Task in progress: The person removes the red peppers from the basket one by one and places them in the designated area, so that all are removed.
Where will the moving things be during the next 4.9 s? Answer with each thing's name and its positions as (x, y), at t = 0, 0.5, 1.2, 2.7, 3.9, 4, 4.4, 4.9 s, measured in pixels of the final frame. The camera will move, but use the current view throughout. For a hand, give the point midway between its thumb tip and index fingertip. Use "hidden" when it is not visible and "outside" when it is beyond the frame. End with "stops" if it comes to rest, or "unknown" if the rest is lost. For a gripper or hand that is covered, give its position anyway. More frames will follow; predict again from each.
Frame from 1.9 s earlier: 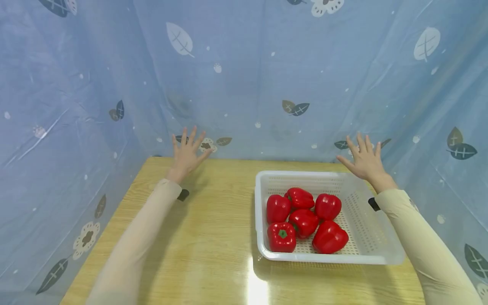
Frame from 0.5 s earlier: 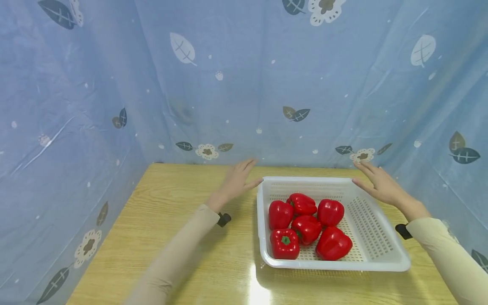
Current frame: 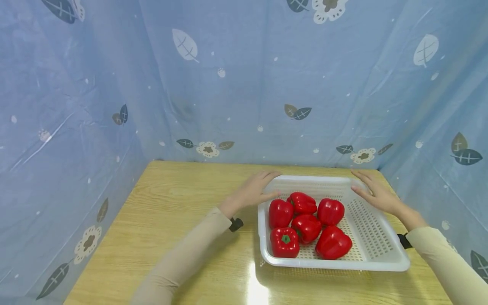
red bell pepper: (281, 213) (281, 213) (282, 213) (281, 207) (247, 186) (242, 186) (224, 190) (201, 191)
left hand: (283, 184) (292, 199) (291, 211) (287, 204) (249, 181) (244, 181) (225, 184) (202, 185)

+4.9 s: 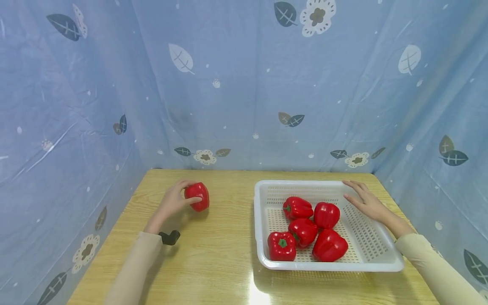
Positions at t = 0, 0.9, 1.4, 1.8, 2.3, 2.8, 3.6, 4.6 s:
red bell pepper: (197, 197) (179, 199) stops
left hand: (199, 191) (180, 193) (179, 193) (182, 190) (197, 185) (220, 184) (251, 193) (284, 221)

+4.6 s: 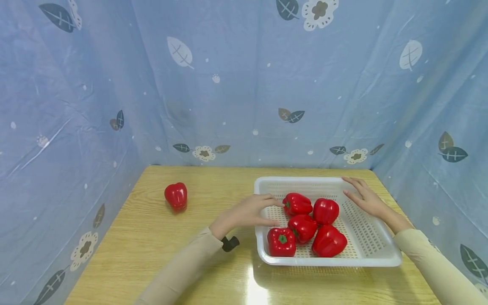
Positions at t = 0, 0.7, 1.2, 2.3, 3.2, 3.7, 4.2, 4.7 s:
red bell pepper: (281, 242) (282, 242) (282, 242) (278, 222) (252, 205) (232, 207) (218, 213) (201, 218)
left hand: (284, 217) (290, 239) (290, 239) (283, 218) (253, 200) (232, 203) (217, 208) (199, 214)

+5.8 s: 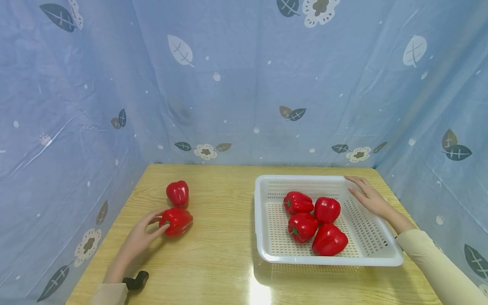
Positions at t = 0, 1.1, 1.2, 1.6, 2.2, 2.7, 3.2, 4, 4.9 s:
left hand: (167, 219) (163, 209) (165, 207) (181, 196) (208, 186) (227, 186) (249, 187) (277, 188) (299, 188)

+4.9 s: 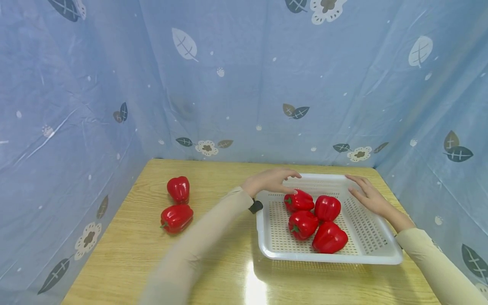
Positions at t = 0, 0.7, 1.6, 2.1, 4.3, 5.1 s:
red bell pepper: (299, 201) (299, 201) (301, 202) (303, 197) (259, 172) (236, 180)
left hand: (301, 186) (302, 195) (303, 201) (305, 195) (256, 172) (232, 180)

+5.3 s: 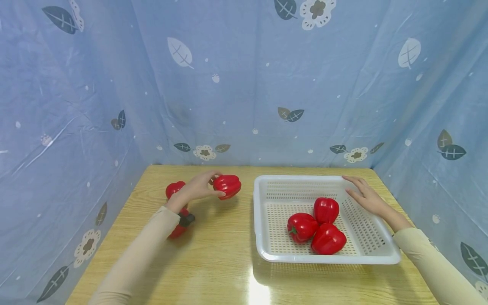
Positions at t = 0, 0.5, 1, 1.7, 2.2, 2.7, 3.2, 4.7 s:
red bell pepper: (226, 186) (214, 192) (206, 196) stops
left hand: (224, 186) (211, 191) (204, 195) (202, 195) (203, 192) (210, 186) (223, 183) (279, 193)

